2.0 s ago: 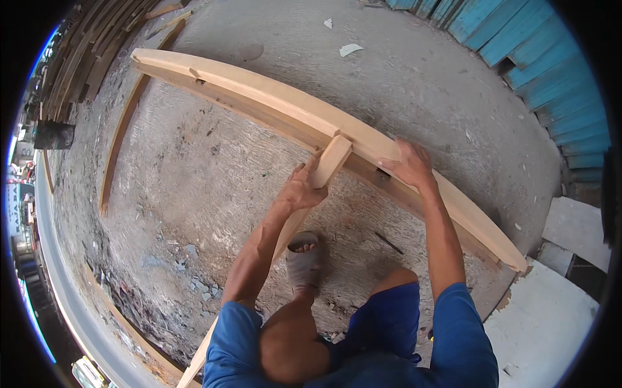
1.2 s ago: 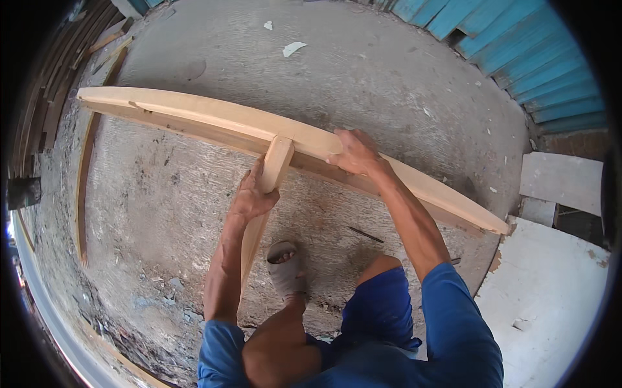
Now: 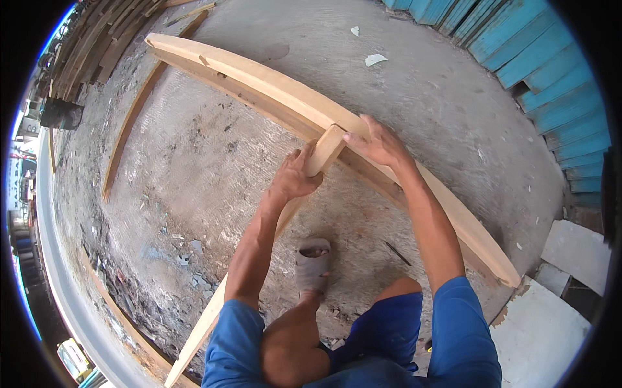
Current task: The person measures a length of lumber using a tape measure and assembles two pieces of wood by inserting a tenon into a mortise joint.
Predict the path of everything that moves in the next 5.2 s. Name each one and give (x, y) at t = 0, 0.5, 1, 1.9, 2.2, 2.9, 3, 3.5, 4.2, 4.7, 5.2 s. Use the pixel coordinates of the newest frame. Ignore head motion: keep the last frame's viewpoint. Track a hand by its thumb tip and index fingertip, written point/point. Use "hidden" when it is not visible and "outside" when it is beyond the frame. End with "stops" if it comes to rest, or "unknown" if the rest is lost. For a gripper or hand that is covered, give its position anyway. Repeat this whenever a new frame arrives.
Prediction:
long pale wooden beam with mortises: (340, 118) (349, 109) (346, 113) (343, 122) (342, 122) (340, 123) (340, 123) (341, 122) (342, 125) (344, 127) (334, 120)
pale wooden crosspiece with tenon: (282, 223) (240, 281) (244, 279) (259, 238) (264, 231) (262, 232) (262, 231) (263, 232) (272, 226) (282, 219) (281, 206)
left hand: (316, 178)/(309, 142) (213, 334)/(229, 318) (190, 328)/(196, 318) (229, 294)/(219, 273) (238, 280)/(234, 250) (239, 280)/(233, 248) (239, 279)/(233, 248) (240, 278)/(235, 247) (320, 166)/(330, 128) (323, 159)/(331, 120) (319, 153)/(321, 112)
right hand: (343, 141)/(363, 120) (354, 115)/(364, 107) (354, 118)/(359, 111) (363, 154)/(373, 135) (363, 153)/(376, 133) (362, 156)/(375, 135) (362, 156)/(374, 133) (364, 156)/(375, 130) (360, 155)/(372, 134) (379, 167)/(392, 152) (372, 162)/(383, 143)

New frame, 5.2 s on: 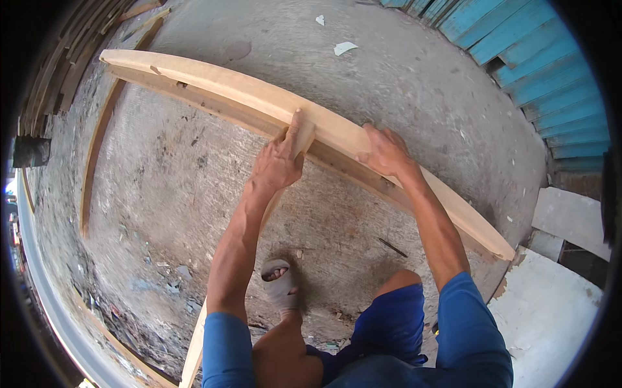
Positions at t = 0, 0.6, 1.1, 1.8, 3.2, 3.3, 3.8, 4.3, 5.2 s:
pale wooden crosspiece with tenon: (266, 215) (268, 210) (268, 207) (218, 281) (275, 204) (264, 218) (256, 224) (265, 216) (210, 297)
left hand: (301, 154)/(298, 110) (303, 115)/(289, 126) (300, 114)/(288, 124) (306, 139)/(291, 115) (305, 142)/(293, 109) (298, 152)/(283, 117) (290, 172)/(277, 140) (301, 151)/(293, 110) (304, 149)/(305, 110)
right hand: (360, 157)/(368, 135) (360, 155)/(370, 133) (359, 155)/(369, 133) (362, 155)/(372, 132) (392, 173)/(405, 151) (392, 173)/(404, 150) (397, 176)/(406, 149) (373, 154)/(388, 127) (363, 150)/(379, 125)

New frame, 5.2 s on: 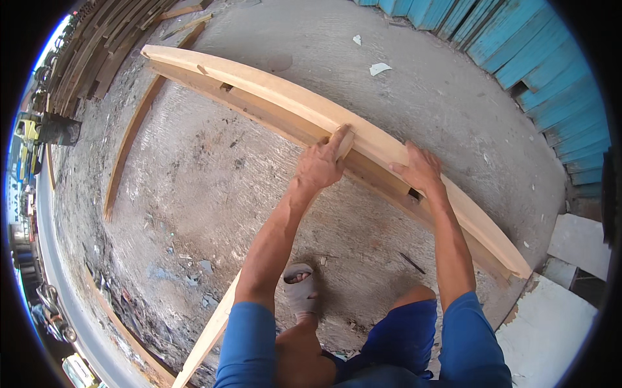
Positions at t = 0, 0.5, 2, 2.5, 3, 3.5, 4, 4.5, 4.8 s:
long pale wooden beam with mortises: (352, 125) (353, 127) (363, 131) (354, 125) stops
pale wooden crosspiece with tenon: (233, 289) (307, 209) (310, 217) (231, 295) (262, 258) (210, 356) stops
left hand: (340, 160)/(344, 124) (337, 159)/(345, 125) (337, 155)/(349, 120) (334, 158)/(333, 118) (269, 282)/(243, 258) outside outside outside outside
right hand: (394, 166)/(410, 144) (392, 166)/(408, 150) (441, 204)/(450, 183) (416, 203)/(426, 188) (422, 268)/(426, 259) (414, 259)/(422, 247) (393, 246)/(405, 234) (389, 258)/(405, 242) (390, 254)/(406, 240)

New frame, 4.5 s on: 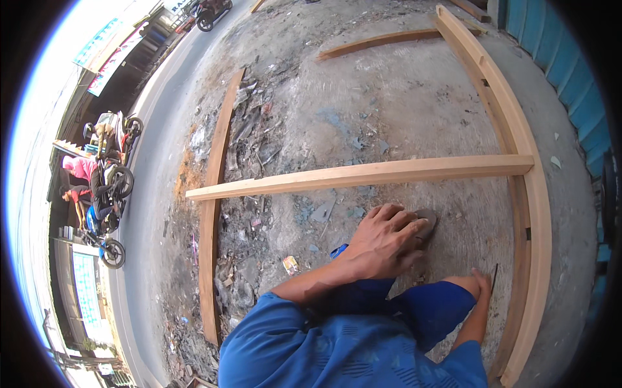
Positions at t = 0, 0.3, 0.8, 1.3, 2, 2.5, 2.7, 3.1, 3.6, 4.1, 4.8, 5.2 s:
left hand: (415, 253)/(425, 220) (411, 248)/(418, 216) (406, 246)/(417, 214) (411, 245)/(425, 218) (426, 223)/(439, 211) (382, 236)/(388, 225) (407, 246)/(402, 234) (385, 155)/(376, 165) (386, 265)/(378, 276) (386, 257)/(384, 263) (361, 218)/(367, 231) (328, 146)/(335, 159)
right hand: (472, 269)/(483, 275) (474, 268)/(485, 274) (480, 275)/(471, 277) (479, 278)/(480, 278) (459, 284)/(469, 286) (393, 325)/(396, 323) (410, 365)/(403, 369) (517, 291)/(507, 299) (569, 285)/(564, 292) (545, 171)/(543, 181) (501, 78)/(503, 97) (399, 33)/(406, 44)

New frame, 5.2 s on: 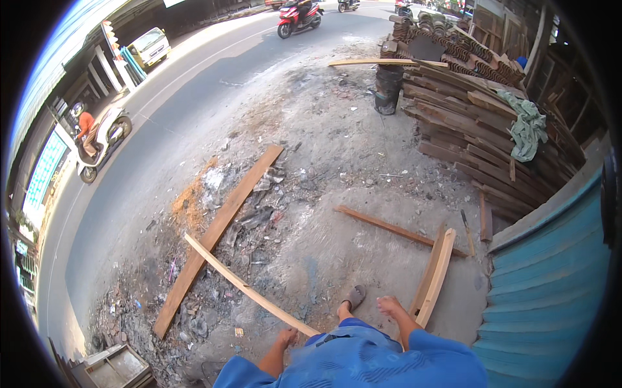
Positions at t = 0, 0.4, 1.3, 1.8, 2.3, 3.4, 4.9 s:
left hand: (295, 328)/(295, 332) (299, 292)/(301, 295) (278, 186)/(278, 188) (281, 151)/(282, 155) (295, 153)/(295, 156) (294, 98)/(294, 101) (323, 65)/(321, 68)
right hand: (375, 299)/(375, 301) (393, 279)/(397, 283) (365, 231)/(364, 229) (360, 174)/(363, 178) (336, 116)/(338, 121) (349, 93)/(351, 95) (354, 76)/(353, 77)

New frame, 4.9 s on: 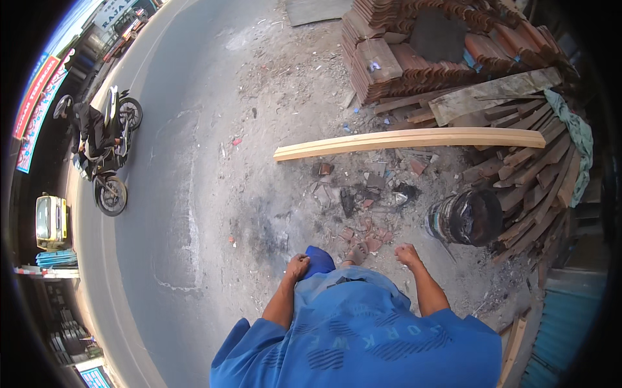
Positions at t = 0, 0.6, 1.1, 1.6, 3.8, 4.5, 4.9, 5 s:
left hand: (310, 258)/(308, 257) (302, 236)/(302, 239) (309, 203)/(308, 207) (326, 160)/(325, 164) (367, 123)/(365, 125) (336, 124)/(334, 125) (341, 168)/(341, 168) (341, 177)/(341, 177)
right hand: (397, 250)/(396, 253) (394, 238)/(394, 240) (402, 222)/(402, 224) (438, 188)/(434, 194) (371, 213)/(376, 217) (331, 233)/(328, 236) (295, 251)/(289, 249) (305, 246)/(299, 245)

